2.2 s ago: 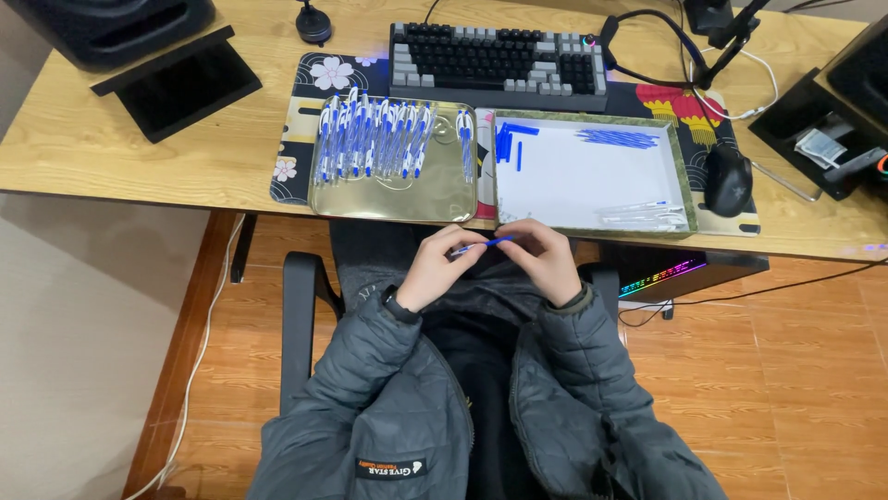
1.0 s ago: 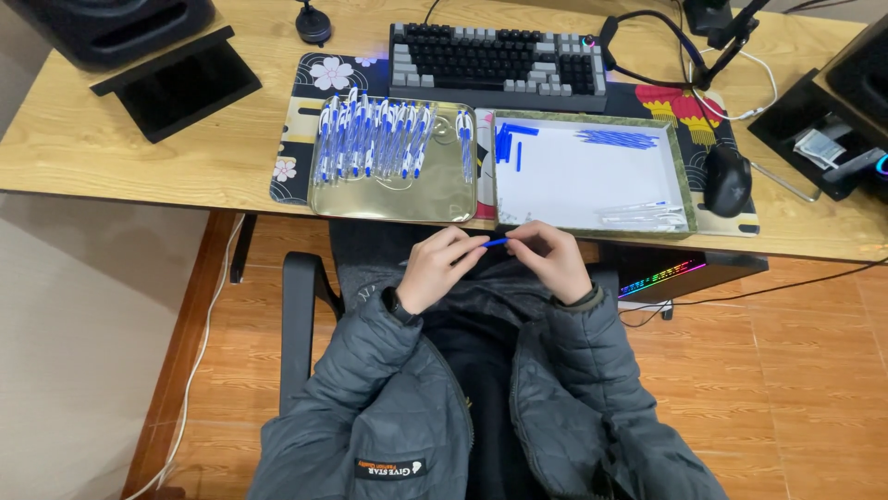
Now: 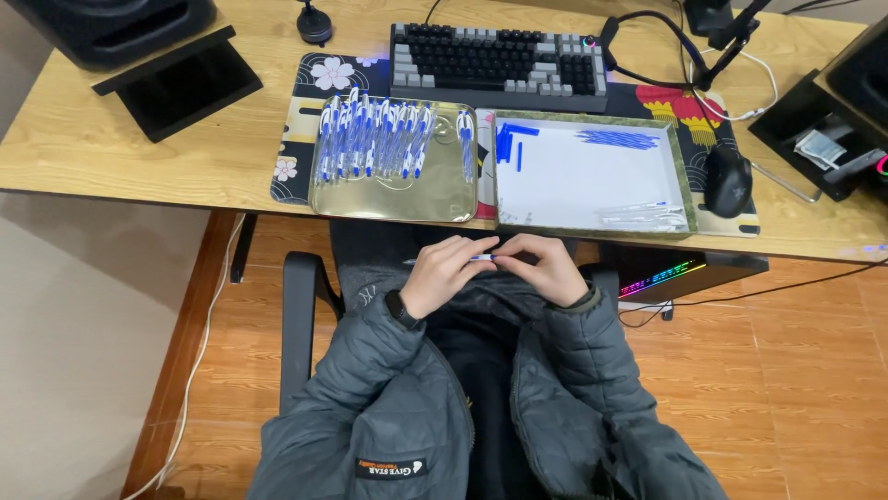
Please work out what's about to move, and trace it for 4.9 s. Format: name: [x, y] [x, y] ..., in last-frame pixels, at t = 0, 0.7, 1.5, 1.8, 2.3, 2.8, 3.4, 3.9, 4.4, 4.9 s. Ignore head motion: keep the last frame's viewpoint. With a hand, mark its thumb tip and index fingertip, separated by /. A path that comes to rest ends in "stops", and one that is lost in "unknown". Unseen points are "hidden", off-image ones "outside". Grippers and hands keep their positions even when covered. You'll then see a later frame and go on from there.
blue and white pen: [458, 260] [465, 250] [470, 249] [471, 245] [471, 252] [451, 195] [402, 136] [414, 137] hidden hidden
left hand: [493, 263]/[498, 241] [479, 253]/[484, 251] [483, 253]/[491, 241] [482, 250]/[490, 231] [486, 254]/[494, 242] [455, 202]/[458, 191] [417, 118]/[402, 100] [446, 158]/[437, 153] [449, 172]/[448, 149] [454, 217]/[465, 203]
right hand: [499, 253]/[493, 251] [510, 262]/[501, 254] [508, 249]/[497, 241] [524, 231]/[495, 225] [512, 246]/[497, 245] [558, 224]/[529, 228] [554, 226]/[529, 236] [624, 187]/[622, 174] [635, 206]/[631, 196] [628, 192]/[631, 185]

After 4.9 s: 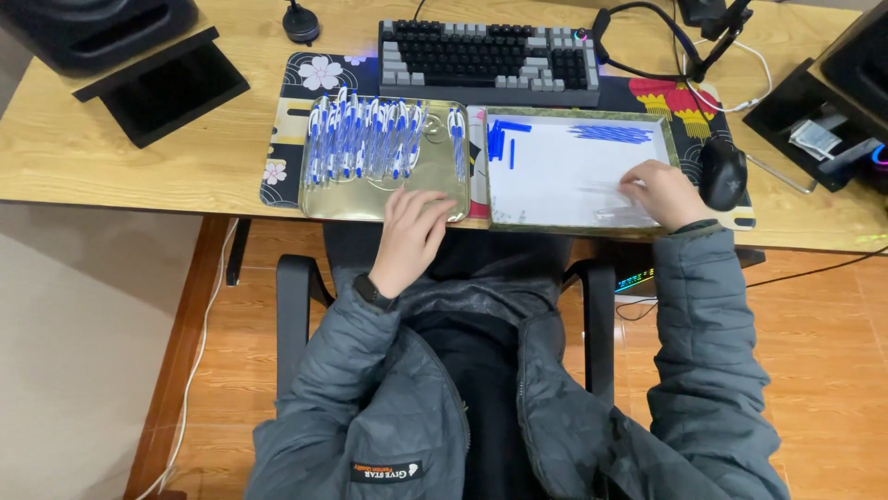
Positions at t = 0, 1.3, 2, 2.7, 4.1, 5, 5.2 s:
clear pen barrel with white clip: [627, 203] [461, 205] [458, 199] [464, 202] [465, 231] stops
left hand: [444, 218]/[454, 204] [447, 231]/[466, 213] [451, 231]/[466, 218] [453, 235]/[462, 210] [462, 239]/[469, 225] stops
right hand: [620, 188]/[622, 180] [500, 211]/[500, 205] [524, 220]/[523, 214] [513, 214]/[516, 208] [500, 221]/[496, 214] [489, 225]/[490, 221] [504, 191]/[502, 189]

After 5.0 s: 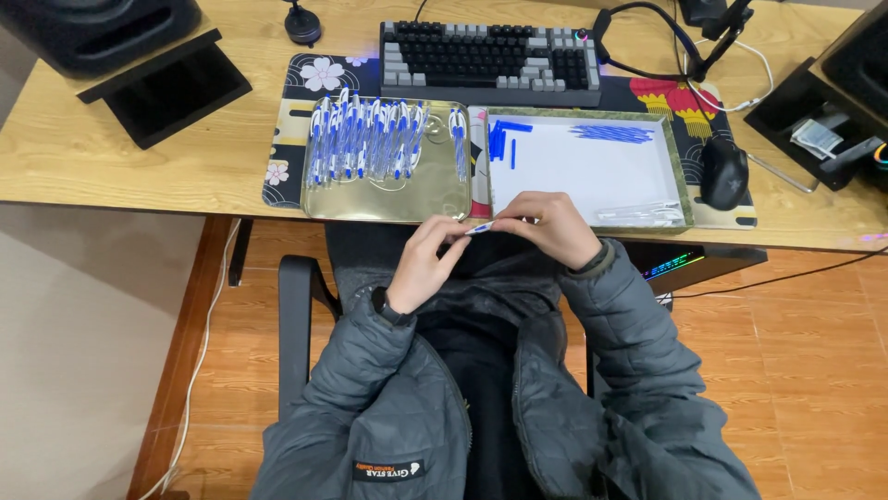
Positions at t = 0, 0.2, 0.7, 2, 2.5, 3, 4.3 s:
clear pen barrel with white clip: [465, 233] [464, 232] [460, 234] [442, 223] [442, 224] [444, 225] [443, 240]
thin blue ink refill: hidden hidden hidden hidden hidden [608, 131] [545, 193]
left hand: [466, 238]/[471, 229] [464, 236]/[468, 227] [456, 235]/[456, 234] [448, 227]/[442, 218] [447, 229]/[443, 220] [449, 231]/[445, 222] [453, 238]/[469, 216]
right hand: [491, 224]/[492, 219] [505, 189]/[503, 188] [591, 199]/[596, 184] [561, 161]/[568, 151] [506, 168]/[497, 145] [594, 146]/[601, 139] [538, 201]/[531, 176]

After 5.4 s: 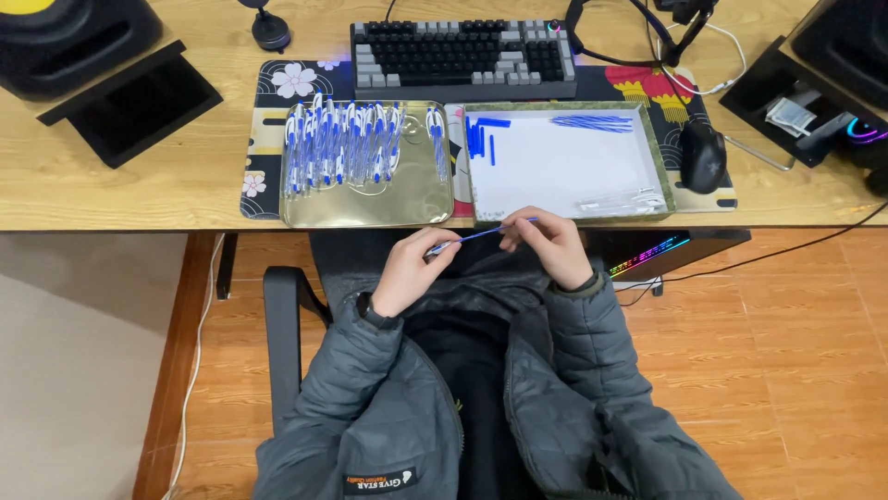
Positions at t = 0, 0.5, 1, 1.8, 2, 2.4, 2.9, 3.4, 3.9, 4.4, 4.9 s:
thin blue ink refill: [497, 229] [486, 234] [492, 221] [481, 224] [468, 226] hidden hidden hidden hidden hidden hidden
blue pen plunger: [491, 149] [491, 149] [491, 149] [491, 149] [491, 149] [491, 149] [491, 151] [500, 164] [509, 171] [470, 240] [462, 239]
left hand: [455, 246]/[459, 239] [454, 246]/[457, 236] [459, 247]/[461, 235] [455, 247]/[461, 232] [451, 242]/[455, 229] [443, 236]/[433, 201] [442, 237]/[439, 204] [447, 239]/[450, 215] [449, 241]/[458, 224] [458, 250]/[463, 238] [457, 248]/[461, 236]
right hand: [518, 219]/[502, 222] [506, 228]/[499, 211] [512, 211]/[531, 199] [506, 210]/[514, 205] [499, 209]/[506, 205] [487, 160]/[482, 152] [495, 163]/[494, 155] [501, 170]/[507, 174] [513, 177]/[508, 166] [482, 235]/[481, 227] [484, 232]/[479, 226]

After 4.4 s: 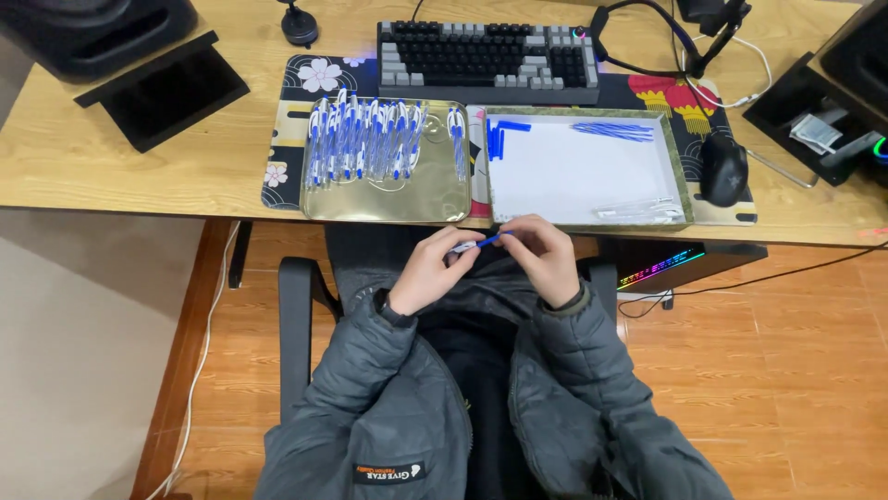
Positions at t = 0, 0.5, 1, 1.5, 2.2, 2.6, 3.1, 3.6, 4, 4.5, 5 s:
clear pen barrel with white clip: [452, 251] [445, 252] [444, 254] [452, 251] [454, 256] [457, 259] [458, 257] [448, 266] [475, 241] [476, 229] [471, 230]
left hand: [475, 250]/[481, 239] [474, 248]/[480, 236] [473, 245]/[477, 238] [476, 249]/[481, 231] [484, 259]/[484, 223] [486, 264]/[489, 228] [476, 262]/[479, 252] [473, 263]/[472, 264] [466, 251]/[470, 236] [441, 223]/[448, 215] [445, 227]/[452, 218]
right hand: [500, 237]/[499, 229] [502, 234]/[498, 227] [495, 238]/[493, 229] [488, 244]/[485, 236] [486, 252]/[482, 243] [486, 257]/[484, 250] [493, 253]/[487, 247] [482, 263]/[463, 261] [526, 228]/[505, 226] stops

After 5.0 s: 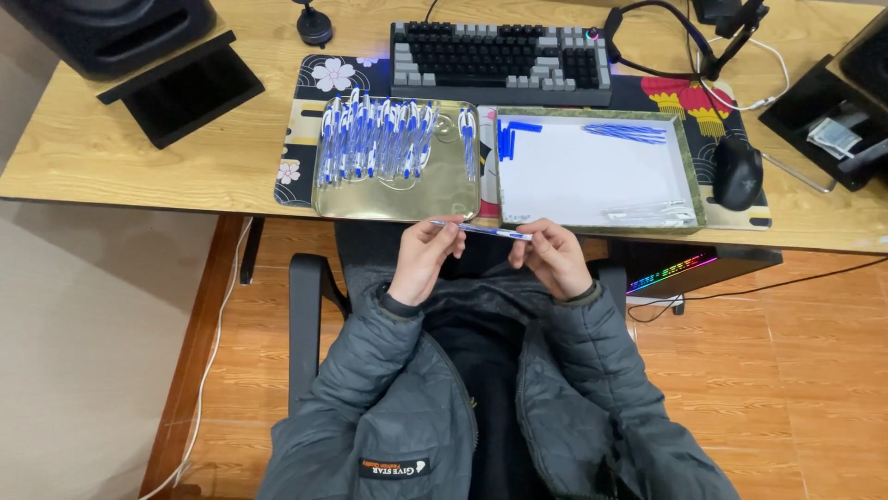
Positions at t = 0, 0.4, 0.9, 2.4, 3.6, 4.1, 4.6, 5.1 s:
clear pen barrel with white clip: [481, 229] [497, 232] [500, 236] [489, 240] [481, 238] [506, 232] [433, 176] [439, 144]
left hand: [456, 226]/[462, 217] [471, 233]/[475, 227] [472, 235]/[475, 236] [462, 229]/[467, 225] [465, 230]/[465, 220] [471, 239]/[472, 227] [419, 191]/[420, 181] [444, 175]/[441, 167]
right hand: [536, 234]/[518, 228] [560, 225]/[527, 217] [526, 241]/[516, 223] [540, 250]/[505, 236] [501, 249]/[495, 250] [521, 235]/[519, 215] [534, 225]/[530, 202] [529, 223]/[519, 213]

